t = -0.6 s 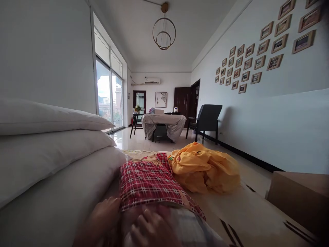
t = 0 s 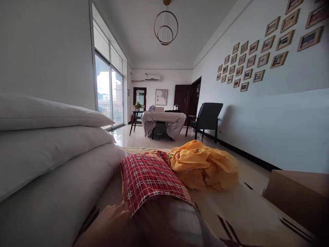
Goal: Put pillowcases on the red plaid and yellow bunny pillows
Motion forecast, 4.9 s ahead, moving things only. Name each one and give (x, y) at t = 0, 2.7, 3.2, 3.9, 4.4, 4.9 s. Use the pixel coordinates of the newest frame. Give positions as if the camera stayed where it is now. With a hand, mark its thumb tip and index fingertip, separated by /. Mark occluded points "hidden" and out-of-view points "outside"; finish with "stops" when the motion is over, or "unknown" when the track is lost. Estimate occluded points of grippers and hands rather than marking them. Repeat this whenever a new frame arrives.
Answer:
red plaid pillowcase: (150, 180) hidden (151, 188) (149, 187) (151, 187) (152, 189)
patterned pillow insert: (170, 218) hidden (165, 232) (164, 233) (163, 236) (162, 239)

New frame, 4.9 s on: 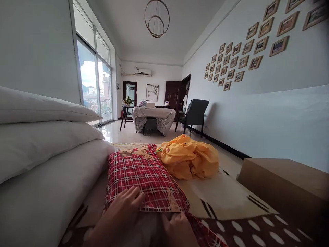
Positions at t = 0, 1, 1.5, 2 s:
patterned pillow insert: (152, 225) (156, 219) (159, 215) hidden
left hand: (134, 204)/(142, 203) (120, 201)/(126, 207) unknown

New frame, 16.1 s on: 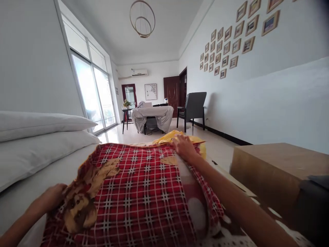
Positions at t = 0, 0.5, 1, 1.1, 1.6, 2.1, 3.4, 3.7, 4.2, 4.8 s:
red plaid pillowcase: (136, 196) (132, 192) (121, 199) (123, 200) (132, 203) (140, 190) (135, 184) stops
patterned pillow insert: (193, 196) (178, 186) (169, 188) (164, 205) (168, 203) (172, 201) (162, 184) (160, 183) (160, 182) (155, 183)
left hand: (70, 188)/(66, 198) (136, 200)/(138, 198) (154, 209)/(154, 208) (152, 213)/(152, 213) unknown
right hand: (173, 144)/(173, 142) (190, 190)/(190, 190) (171, 183)/(175, 189) (165, 189)/(168, 194) (170, 193)/(179, 200) (170, 177)/(167, 177) (160, 167)/(160, 170) (158, 170)/(156, 169) (160, 169)/(158, 172) (156, 175)/(156, 178)

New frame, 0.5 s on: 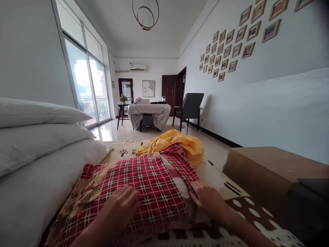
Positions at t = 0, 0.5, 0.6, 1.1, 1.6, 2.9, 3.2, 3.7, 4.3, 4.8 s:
red plaid pillowcase: (131, 192) (120, 200) (122, 202) (133, 205) (140, 189) (134, 184) (134, 184) (135, 183) (134, 182) (134, 180)
patterned pillow insert: (180, 187) (172, 189) (167, 206) (171, 204) (174, 202) (163, 184) (162, 183) (161, 182) (157, 183) hidden
left hand: (137, 201)/(138, 199) (154, 210)/(155, 209) (154, 215)/(153, 215) unknown
right hand: (191, 190)/(190, 190) (175, 184)/(179, 190) (168, 191)/(172, 196) (174, 194)/(184, 202) (170, 176)/(167, 176) (161, 166)/(161, 169) (159, 169)/(157, 168) (162, 169)/(159, 171) (158, 175)/(157, 178) (157, 179)/(158, 186)

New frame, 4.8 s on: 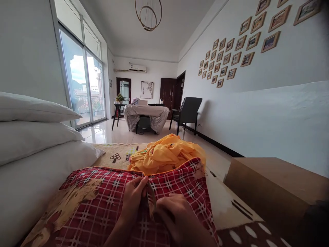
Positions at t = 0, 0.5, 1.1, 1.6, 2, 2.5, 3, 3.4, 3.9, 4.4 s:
left hand: (149, 176)/(144, 191) (162, 194)/(172, 189) (156, 184)/(161, 187) (171, 210)/(169, 207) (160, 199)/(161, 207) (159, 191)/(167, 184) (157, 187)/(162, 192) (157, 188)/(164, 188) (168, 199)/(176, 204) (161, 193)/(166, 203)
right hand: (156, 209)/(157, 221) (167, 193)/(167, 198) (163, 195)/(167, 206) (169, 187)/(169, 194) (169, 185)/(168, 191) (165, 188)/(164, 197) (165, 196)/(168, 207) (168, 203)/(175, 214) (170, 198)/(171, 209) (168, 203)/(173, 216)

